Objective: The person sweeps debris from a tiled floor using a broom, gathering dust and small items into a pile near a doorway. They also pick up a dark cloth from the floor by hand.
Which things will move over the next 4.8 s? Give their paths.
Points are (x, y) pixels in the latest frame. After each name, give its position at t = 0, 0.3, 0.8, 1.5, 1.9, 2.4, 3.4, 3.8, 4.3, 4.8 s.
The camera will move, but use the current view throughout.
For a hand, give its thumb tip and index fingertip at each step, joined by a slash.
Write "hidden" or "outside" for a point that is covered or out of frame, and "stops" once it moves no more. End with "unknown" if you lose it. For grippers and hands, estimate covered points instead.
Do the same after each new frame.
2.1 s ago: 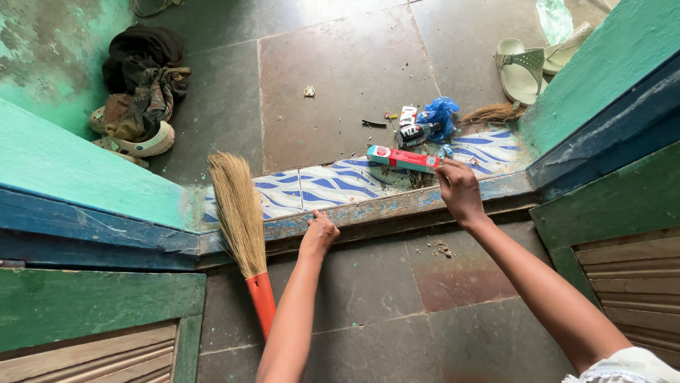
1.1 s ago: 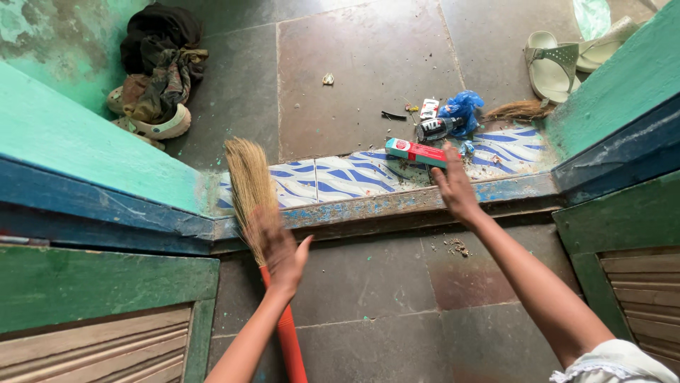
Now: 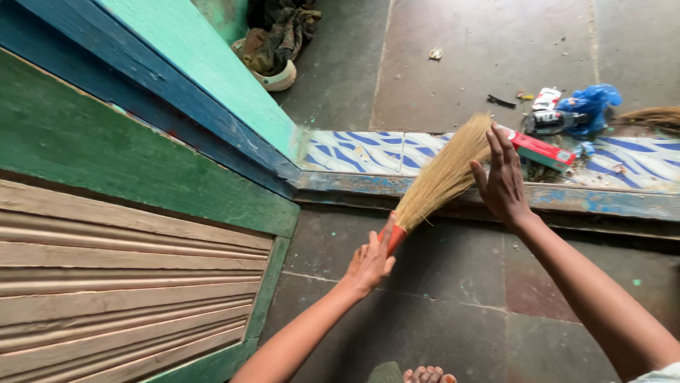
grass broom with red handle: (397, 223) (317, 252) (427, 219) (397, 270) (505, 197) (370, 289) (416, 268) (490, 207) (439, 280) (493, 267)
left hand: (390, 260)/(387, 217) (322, 278)/(303, 243) (412, 251)/(420, 208) (373, 284)/(402, 268) (475, 217)/(517, 198) (348, 317)/(377, 286) (394, 291)/(421, 263) (472, 244)/(483, 194) (407, 302)/(442, 279) (467, 271)/(505, 262)
right hand: (472, 165)/(490, 132) (520, 158)/(546, 130) (543, 128)/(575, 98) (554, 137)/(581, 109) (581, 129)/(615, 99) (619, 120)/(660, 92) (639, 119)/outside (663, 113)/outside outside outside

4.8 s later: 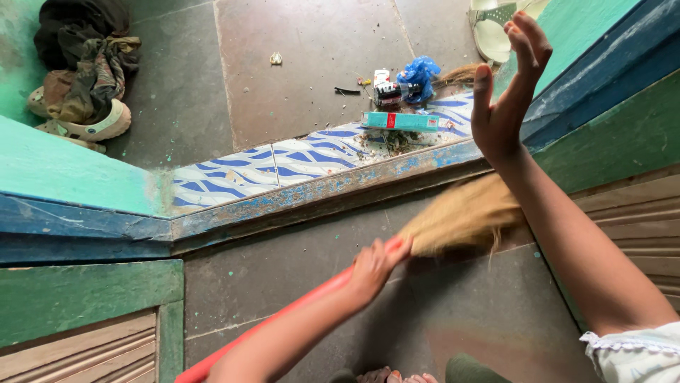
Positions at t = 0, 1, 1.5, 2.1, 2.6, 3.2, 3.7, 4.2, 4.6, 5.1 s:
grass broom with red handle: (401, 244) (388, 236) (384, 235) (388, 234) (377, 223) (373, 214) (383, 232) (360, 210) (374, 252) (386, 236)
teal and red toothpaste box: (402, 121) (402, 121) (402, 121) (402, 121) (402, 121) (402, 121) (402, 121) (400, 124) (380, 120) (380, 120)
left hand: (382, 255)/(409, 236) (364, 252)/(393, 227) (361, 254)/(391, 224) (365, 253)/(393, 229) (364, 248)/(381, 212) (357, 240)/(373, 204) (367, 247)/(388, 219) (344, 232)/(371, 205) (352, 266)/(378, 243) (382, 271)/(385, 224)
right hand: (480, 67)/(509, 33) (477, 68)/(503, 35) (497, 55)/(531, 22) (501, 53)/(534, 23) (488, 58)/(516, 25) (478, 64)/(499, 32) (471, 67)/(492, 36) (467, 73)/(486, 42) (469, 73)/(489, 45) (463, 70)/(482, 42)

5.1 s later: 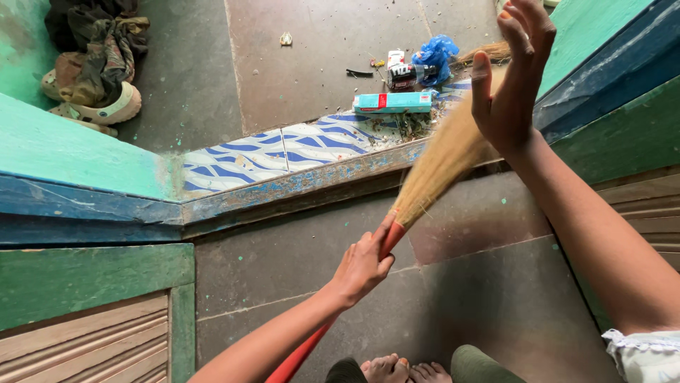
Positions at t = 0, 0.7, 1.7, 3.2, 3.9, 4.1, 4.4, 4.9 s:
grass broom with red handle: (395, 223) (393, 231) (390, 219) (377, 213) (386, 195) (393, 214) (370, 166) (369, 241)
left hand: (390, 259)/(394, 212) (382, 265)/(392, 220) (378, 247)/(390, 210) (368, 247)/(376, 201) (372, 224)/(384, 180) (366, 231)/(402, 208) (363, 200)/(371, 157) (345, 259)/(377, 236)
right hand: (481, 50)/(502, 18) (482, 52)/(501, 20) (491, 53)/(516, 15) (513, 53)/(546, 16) (525, 50)/(572, 5) (542, 50)/(607, 4) (540, 38)/outside (518, 43)/(549, 9)

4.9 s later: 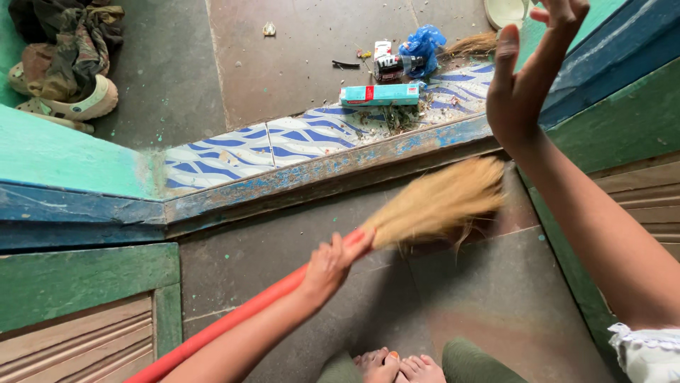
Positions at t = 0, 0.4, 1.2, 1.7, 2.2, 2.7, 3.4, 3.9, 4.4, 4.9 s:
grass broom with red handle: (363, 236) (312, 147) (284, 120) (246, 184) (277, 91) (325, 102) (273, 108) (280, 88) (318, 80) (323, 80)
left hand: (339, 256)/(371, 232) (302, 180)/(318, 140) (297, 154)/(252, 106) (259, 212)/(221, 169) (313, 118)/(272, 95) (207, 190)/(194, 178) (198, 224)/(197, 220) (186, 224)/(168, 219) (199, 147)/(194, 147) (213, 100)/(212, 112)
right hand: (511, 31)/outside (485, 32)/(507, 1) (399, 83)/(400, 59) (406, 79)/(408, 57) (334, 189)/(316, 142) (368, 127)/(385, 109) (302, 110)/(323, 93) (310, 97)/(335, 88) (348, 84)/(366, 73) (349, 70)/(360, 50)

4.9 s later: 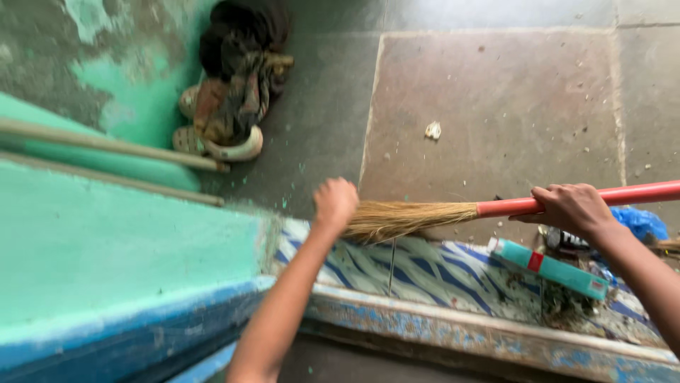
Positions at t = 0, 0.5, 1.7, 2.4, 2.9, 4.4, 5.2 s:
grass broom with red handle: (478, 210) (459, 100) (481, 284) (506, 290) (500, 247) (456, 236) (441, 230)
small black bottle: (568, 240) (568, 240) (568, 240) (657, 110) outside stops
pile of dry leaves and dust: (563, 304) (563, 304) hidden outside outside stops
left hand: (351, 182)/(343, 190) (476, 223)/(473, 162) (407, 274)/(395, 255) (430, 271)/(417, 249) (414, 251)/(394, 231) (377, 239)/(362, 220) (364, 212)/(336, 185)
right hand: (518, 220)/(542, 202) (491, 144)/(530, 139) outside outside outside outside outside

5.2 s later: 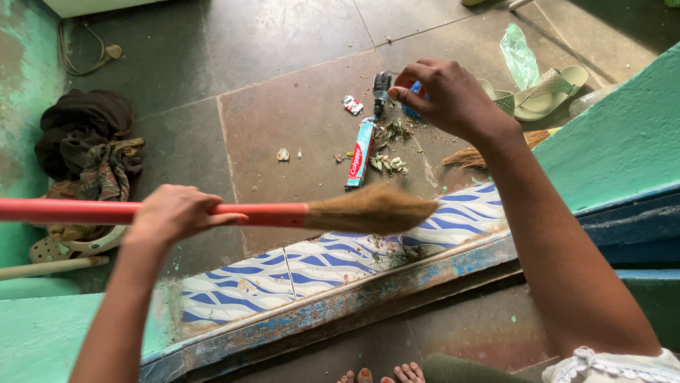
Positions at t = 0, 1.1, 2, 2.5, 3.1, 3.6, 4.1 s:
grass broom with red handle: (307, 215) (288, 198) (325, 236) (332, 251) (378, 241) (328, 144) (378, 157)
teal and red toothpaste box: (360, 153) (329, 98) stops
small black bottle: (381, 88) (392, 59) (390, 65) stops
pile of dry leaves and dust: (392, 146) (382, 134) stops
left hand: (238, 225)/(213, 218) (214, 221)/(174, 221) (263, 242)/(229, 233) (275, 255)/(243, 249) (326, 251)/(295, 249) (302, 187)/(282, 200) (352, 184)/(332, 192)
right hand: (391, 97)/(400, 92) (392, 91)/(399, 87) (390, 88)/(400, 85) (392, 90)/(399, 88) (407, 127)/(419, 112) (431, 135)/(440, 119) (475, 103)/(477, 99)

